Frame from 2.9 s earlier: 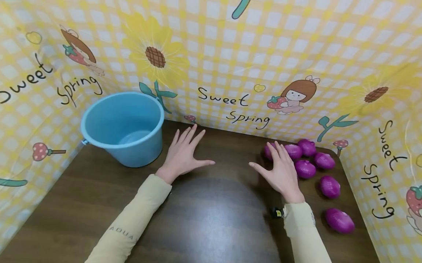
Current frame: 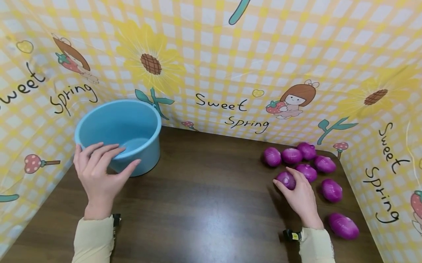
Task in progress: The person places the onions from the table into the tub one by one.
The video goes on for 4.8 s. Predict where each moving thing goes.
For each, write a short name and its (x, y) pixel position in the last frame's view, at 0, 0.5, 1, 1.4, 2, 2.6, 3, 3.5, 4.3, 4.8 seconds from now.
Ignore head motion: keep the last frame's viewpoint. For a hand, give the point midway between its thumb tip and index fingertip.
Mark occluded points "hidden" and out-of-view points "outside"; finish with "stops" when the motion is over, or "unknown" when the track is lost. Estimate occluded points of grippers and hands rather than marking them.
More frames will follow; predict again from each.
blue plastic tub: (120, 137) (122, 137) (128, 137) (141, 137) (170, 141) (201, 154) (218, 166) (229, 183) stops
purple onion: (286, 181) (286, 181) (286, 182) (285, 182) (285, 180) (282, 179) (280, 177) (280, 177) (281, 176) (280, 168)
left hand: (125, 152) (123, 153) (129, 154) (140, 156) (165, 163) (188, 182) (200, 198) (200, 212) stops
right hand: (272, 173) (274, 174) (275, 174) (275, 173) (275, 172) (272, 172) (271, 170) (271, 170) (272, 169) (271, 161)

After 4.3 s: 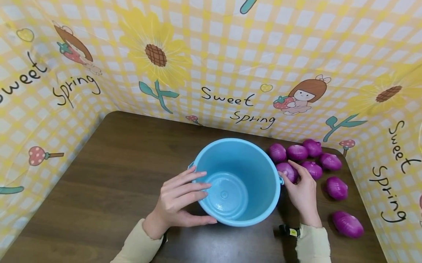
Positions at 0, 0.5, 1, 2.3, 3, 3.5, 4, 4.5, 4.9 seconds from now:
purple onion: (286, 173) (286, 166) (287, 160) (282, 158) (278, 159) (266, 164) (256, 169) (220, 187) (220, 187)
right hand: (277, 166) (277, 158) (279, 153) (278, 154) (273, 155) (259, 162) (247, 167) (247, 164) (250, 163)

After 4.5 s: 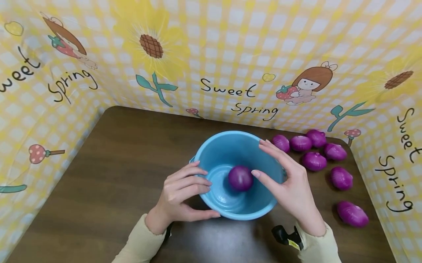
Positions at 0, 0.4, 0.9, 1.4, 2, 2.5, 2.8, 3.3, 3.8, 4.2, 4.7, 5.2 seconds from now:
right hand: (250, 158) (252, 158) (264, 153) (280, 151) (291, 149) (299, 150) (302, 150) (307, 152) (326, 153) (331, 157) (337, 163) (344, 169)

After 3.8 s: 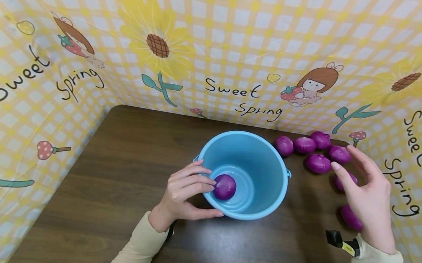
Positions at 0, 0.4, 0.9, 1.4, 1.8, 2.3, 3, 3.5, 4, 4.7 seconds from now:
right hand: (331, 154) (336, 158) (342, 165) (348, 171) (353, 178) (355, 188) (347, 196) (347, 204) stops

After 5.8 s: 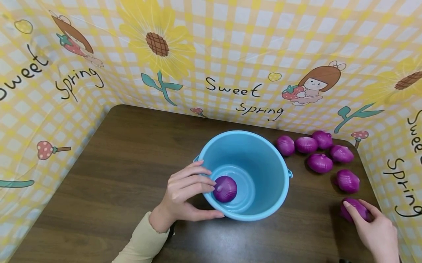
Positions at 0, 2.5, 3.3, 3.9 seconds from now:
purple onion: (355, 210) (332, 194) (329, 187) (318, 179)
right hand: (345, 200) (322, 185) (319, 178) (309, 171)

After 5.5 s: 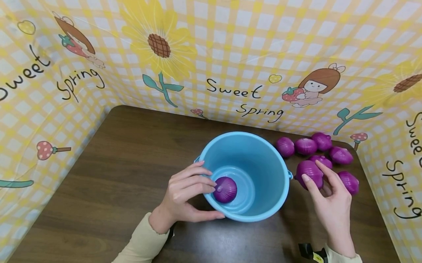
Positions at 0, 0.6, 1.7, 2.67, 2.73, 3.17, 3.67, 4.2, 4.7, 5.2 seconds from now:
purple onion: (310, 175) (310, 170) (314, 161) (318, 156) (318, 156) (317, 155) (311, 156) (300, 159) (291, 164) (285, 168)
right hand: (302, 167) (302, 163) (309, 156) (312, 150) (312, 149) (308, 148) (302, 151) (290, 154) (280, 158) (273, 164)

